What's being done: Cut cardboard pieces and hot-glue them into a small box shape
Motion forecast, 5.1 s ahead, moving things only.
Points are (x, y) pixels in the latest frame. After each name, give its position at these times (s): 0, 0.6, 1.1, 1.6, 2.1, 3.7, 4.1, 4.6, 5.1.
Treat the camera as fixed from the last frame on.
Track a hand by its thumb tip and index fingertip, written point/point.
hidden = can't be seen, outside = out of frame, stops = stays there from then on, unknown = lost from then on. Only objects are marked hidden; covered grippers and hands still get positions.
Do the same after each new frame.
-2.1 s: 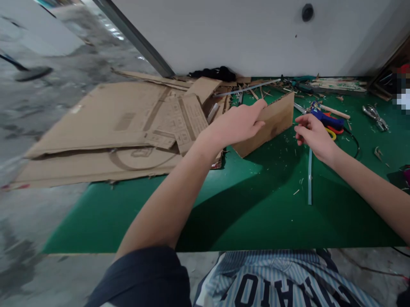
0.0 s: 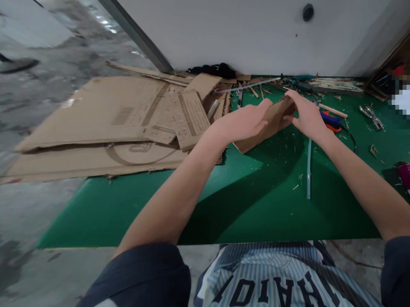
L-shaped glued cardboard piece: (266, 125) (267, 126) (265, 127) (263, 126) (264, 134) (274, 123) (275, 125) stops
left hand: (267, 124)/(267, 114) (267, 124)/(267, 114) (269, 124)/(271, 112) (252, 114)/(257, 112) (254, 130)/(256, 115) (268, 130)/(247, 135) (252, 110)/(244, 100) (247, 93)/(253, 103) (247, 93)/(253, 101)
right hand: (285, 120)/(281, 96) (286, 120)/(282, 95) (289, 117)/(281, 90) (298, 105)/(284, 75) (309, 102)/(290, 72) (288, 116)/(282, 91) (291, 113)/(287, 112) (290, 112)/(294, 117) (290, 111)/(293, 113)

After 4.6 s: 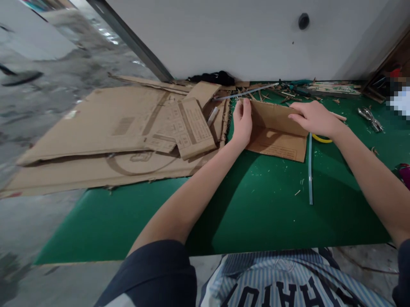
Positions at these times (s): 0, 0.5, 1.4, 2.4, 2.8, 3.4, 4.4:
left hand: (246, 100)/(253, 109) (247, 100)/(252, 107) (250, 102)/(251, 99) (278, 105)/(278, 101) (281, 110)/(277, 111) (270, 117)/(262, 111) (275, 111)/(266, 111)
right hand: (289, 117)/(293, 122) (289, 116)/(292, 118) (288, 116)/(293, 117) (289, 117)/(293, 120) (288, 111)/(287, 110) (264, 158)/(257, 145) (267, 153)/(261, 144)

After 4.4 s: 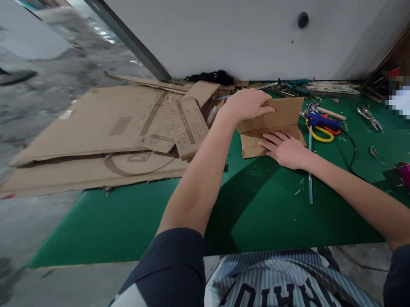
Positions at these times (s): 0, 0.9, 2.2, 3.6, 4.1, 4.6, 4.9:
blue hot glue gun: (320, 120) (320, 120) (320, 120) (317, 119) (321, 121) (302, 142) (284, 142)
right hand: (267, 153)/(260, 143) (267, 153)/(260, 144) (267, 153)/(260, 144) (326, 129)/(325, 119) (331, 130)/(327, 117) (312, 145)/(306, 141) (296, 143)/(289, 138)

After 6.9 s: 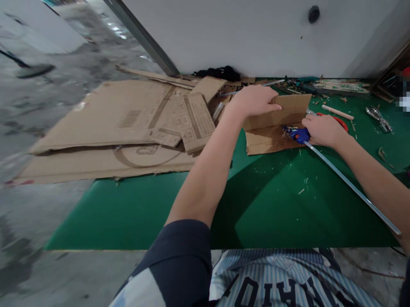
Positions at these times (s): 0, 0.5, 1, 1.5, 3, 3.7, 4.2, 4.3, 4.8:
blue hot glue gun: (300, 135) (309, 132) (316, 131) (321, 128) (326, 126) (323, 125) (326, 125) (326, 125) (315, 126)
right hand: (305, 137)/(306, 129) (314, 133)/(314, 128) (318, 132)/(321, 130) (323, 131)/(326, 128) (325, 132)/(328, 128) (322, 132)/(326, 128) (326, 131)/(332, 127) (327, 131)/(332, 126) (317, 130)/(319, 126)

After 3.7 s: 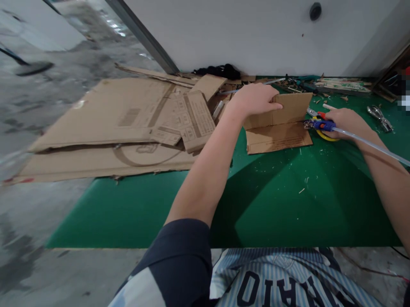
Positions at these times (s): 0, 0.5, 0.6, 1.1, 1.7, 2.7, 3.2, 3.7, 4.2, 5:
blue hot glue gun: (324, 125) (327, 124) (327, 124) (316, 125) (297, 134) (291, 135) stops
right hand: (323, 131)/(326, 127) (327, 130)/(333, 126) (327, 130)/(333, 126) (318, 129)/(320, 126) (302, 135)/(303, 130) (296, 136)/(297, 131) stops

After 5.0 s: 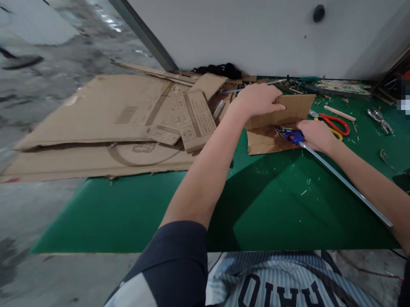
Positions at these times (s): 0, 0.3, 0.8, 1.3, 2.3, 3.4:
blue hot glue gun: (294, 136) (293, 137) (283, 138) stops
right hand: (298, 137)/(299, 133) (297, 137)/(298, 133) (288, 139)/(289, 132) stops

